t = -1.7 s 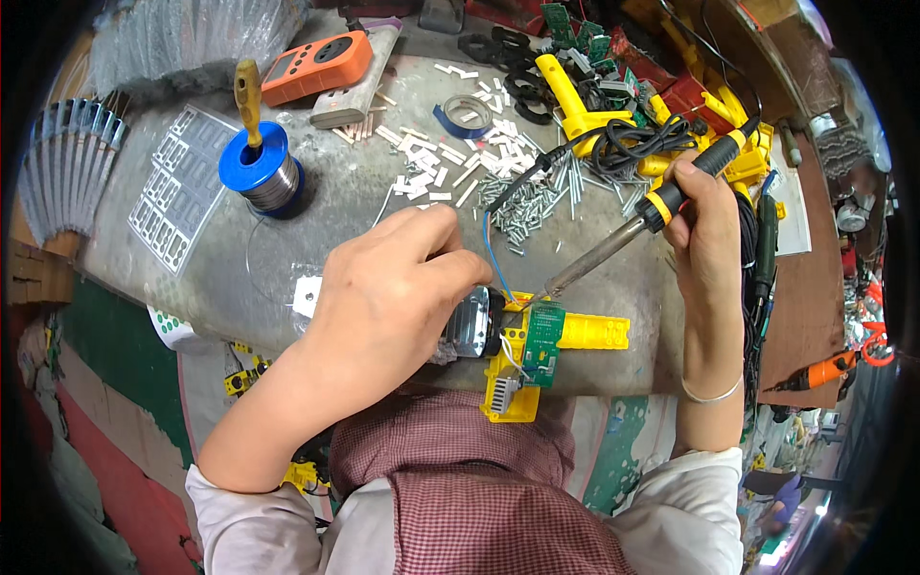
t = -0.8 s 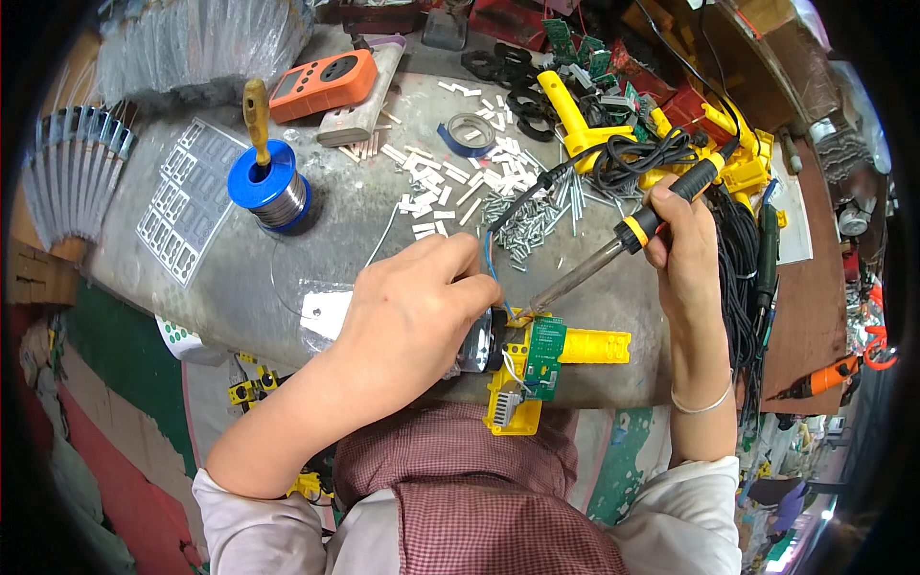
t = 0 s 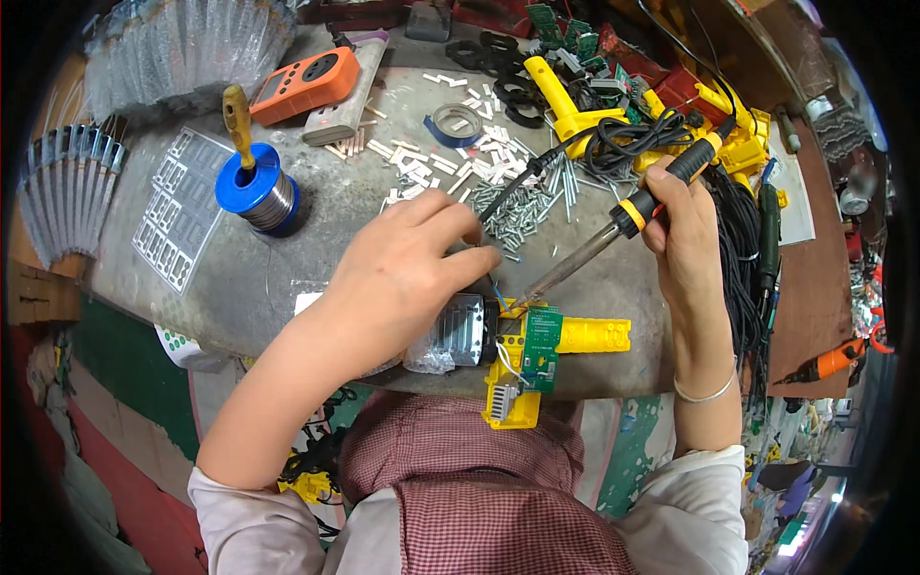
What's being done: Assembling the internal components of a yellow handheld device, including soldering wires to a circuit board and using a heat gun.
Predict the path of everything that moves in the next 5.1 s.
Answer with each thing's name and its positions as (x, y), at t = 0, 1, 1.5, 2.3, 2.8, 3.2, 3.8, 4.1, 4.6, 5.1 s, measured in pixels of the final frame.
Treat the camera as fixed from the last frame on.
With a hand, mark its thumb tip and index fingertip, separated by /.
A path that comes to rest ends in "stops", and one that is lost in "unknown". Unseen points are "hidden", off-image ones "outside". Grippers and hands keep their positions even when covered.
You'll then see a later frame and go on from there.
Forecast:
black and yellow soldering iron: (630, 216) (665, 258) (642, 271) (621, 271) (626, 271) (623, 271) (623, 270) (650, 269) (633, 274) (627, 275)
coiled black power cord: (621, 147) (637, 161) (627, 169) stops
left hand: (449, 280)/(487, 256) (494, 317)/(498, 306) (496, 337)/(516, 323) (503, 336)/(517, 323) (506, 337)/(517, 326) (506, 338)/(518, 326) (495, 340)/(517, 330) (494, 339)/(516, 329) (495, 341)/(518, 334) (502, 344)/(519, 334)
right hand: (651, 164)/(645, 183) (692, 206)/(682, 221) (667, 220)/(660, 241) (641, 225)/(637, 246) (644, 223)/(639, 239) (641, 223)/(639, 247) (641, 224)/(636, 240) (672, 215)/(669, 242) (654, 220)/(656, 254) (646, 230)/(641, 243)

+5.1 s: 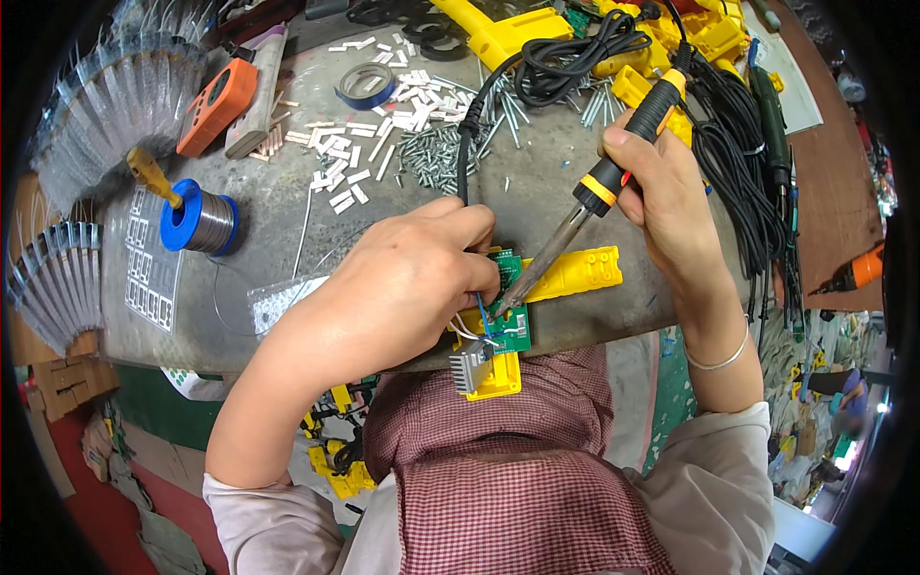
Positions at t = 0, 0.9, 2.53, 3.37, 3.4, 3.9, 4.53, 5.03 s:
black and yellow soldering iron: (595, 194) (597, 199) (633, 196) (601, 183) (601, 183) (614, 180) (598, 180) (591, 180)
right hand: (604, 134)/(605, 152) (607, 134)/(610, 156) (643, 126)/(646, 152) (604, 121)/(618, 154) (603, 120)/(617, 154) (614, 118)/(624, 151) (596, 120)/(604, 150) (589, 108)/(597, 142)

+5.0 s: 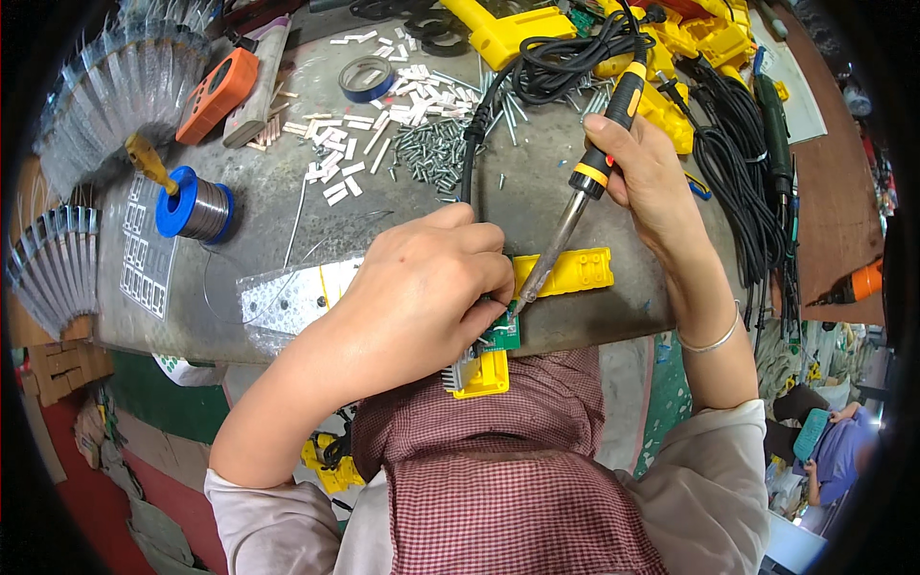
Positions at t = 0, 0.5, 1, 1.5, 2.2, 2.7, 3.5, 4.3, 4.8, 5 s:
black and yellow soldering iron: (588, 180) (593, 182) (599, 185) (639, 167) outside outside stops
coiled black power cord: (561, 65) (560, 65) (560, 65) (559, 63) (597, 21) (559, 76) (707, 211) (688, 230) (693, 215) (695, 212)
left hand: (487, 308)/(489, 296) (485, 308)/(489, 296) (483, 308)/(488, 294) (487, 306)/(493, 292) (499, 308)/(500, 299) (496, 324)/(499, 313) (369, 307)/(379, 288) (388, 280)/(417, 277) (417, 284)/(422, 267) (431, 287)/(433, 273)
right hand: (589, 106)/(595, 142) (594, 109)/(603, 142) (599, 118)/(616, 147) (647, 93)/(654, 128) outside (583, 58)/(545, 28) (723, 249)/(714, 216) (713, 289)/(700, 235) (713, 284)/(701, 240) (709, 287)/(701, 252)

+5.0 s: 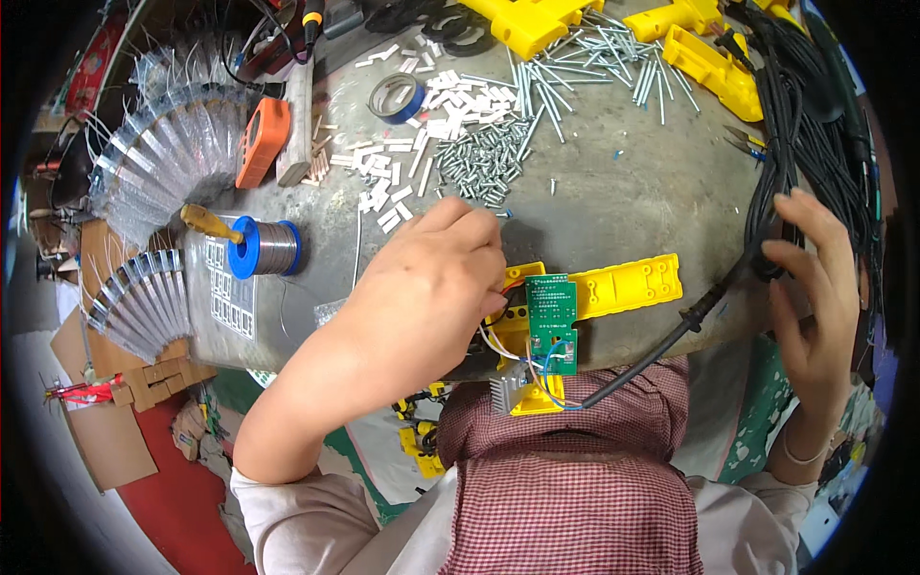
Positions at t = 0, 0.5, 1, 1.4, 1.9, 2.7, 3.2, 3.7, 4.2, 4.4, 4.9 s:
yellow handheld device with wrapped heating plate: (506, 309) (506, 309) (493, 316) (494, 317) (491, 315) (488, 322) (485, 322) (481, 310) (498, 314) stops
green circuit board: (552, 325) (555, 319) (537, 333) (525, 332) stops
left hand: (488, 307)/(488, 294) (455, 306)/(460, 266) (496, 432)/(491, 383) (489, 424)/(482, 387) (492, 429)/(488, 398) (503, 414)/(501, 386) (476, 415)/(427, 350) (461, 365)/(429, 284) (490, 337)/(524, 288) (487, 340)/(522, 289) (488, 333)/(516, 285)
right hand: (790, 289)/(781, 248) (591, 367)/(577, 287) (572, 385)/(556, 296) (563, 401)/(540, 297) (567, 391)/(532, 304) (567, 388)/(540, 324) (597, 397)/(600, 369) (609, 378)/(589, 353) (590, 304)/(574, 297) (602, 303)/(589, 294) (602, 301)/(594, 293)

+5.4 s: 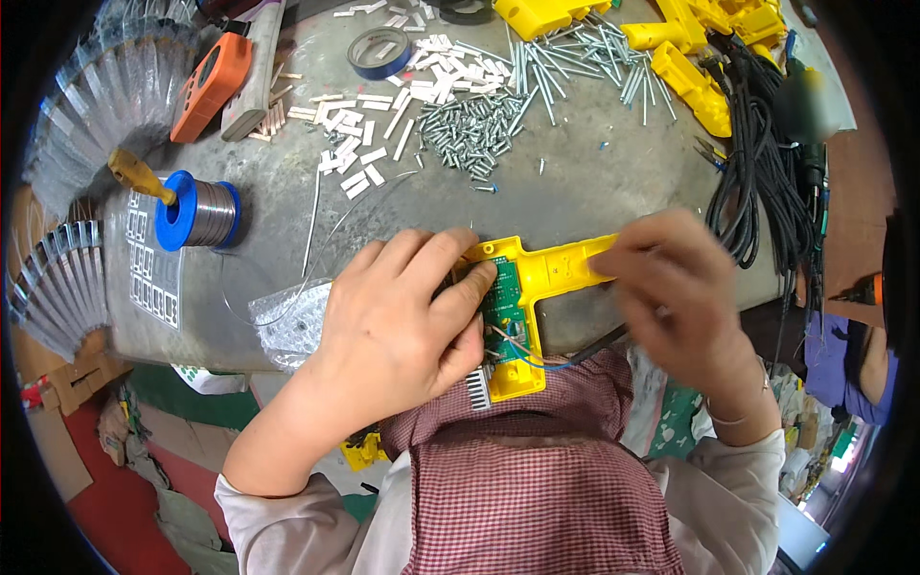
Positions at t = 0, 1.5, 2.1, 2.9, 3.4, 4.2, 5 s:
yellow handheld device with wrapped heating plate: (474, 293) (462, 300) (462, 300) (462, 300) (462, 300) (472, 292) (459, 307)
dark green electric screwdriver: (808, 126) (810, 124) (849, 144) (787, 337) (792, 295) (768, 321) (715, 374)
small silver screw: hidden hidden hidden (459, 331) (495, 383) (542, 325) hidden
left hand: (455, 318)/(477, 271) (294, 160)/(293, 150) (383, 313)/(385, 292) (432, 340)/(443, 304) (490, 384)/(477, 365) (505, 368)/(517, 313) (509, 374)/(509, 235)
right hand: (627, 279)/(609, 268) (813, 206)/(825, 199) (840, 146)/(836, 131) unknown

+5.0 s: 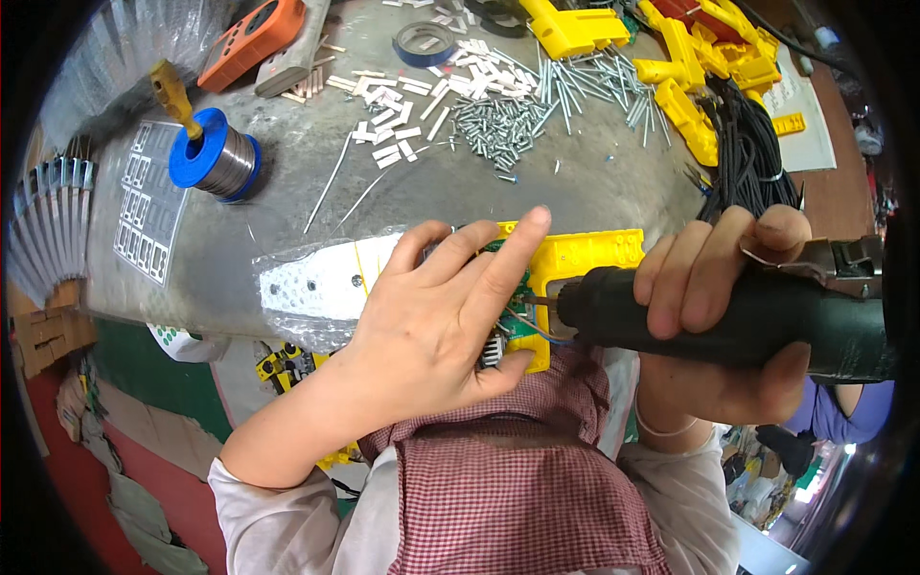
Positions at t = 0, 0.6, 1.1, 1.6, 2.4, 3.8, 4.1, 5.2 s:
yellow handheld device with wrapped heating plate: (482, 276) (478, 271) (480, 273) (476, 268) (479, 303) (444, 325) (412, 301) (392, 254)
coiled black power cord: (730, 165) (730, 165) (730, 165) (730, 165) (730, 165) (729, 204) (782, 35) outside
dark green electric screwdriver: (719, 316) (722, 329) (712, 302) (792, 203) (784, 232) (784, 232) (784, 232) hidden
left hand: (515, 352)/(540, 210) (519, 349)/(542, 211) (523, 353)/(541, 217) (396, 330)/(415, 234) (409, 308)/(413, 292) (408, 385)/(385, 282) (345, 374)/(315, 271) (140, 212)/(121, 202)
right hand: (803, 405)/(771, 205) (753, 466)/(735, 244) (759, 347)/(649, 162) (785, 217)/(813, 191) (609, 297)/(610, 241) (747, 93)/(753, 92) unknown

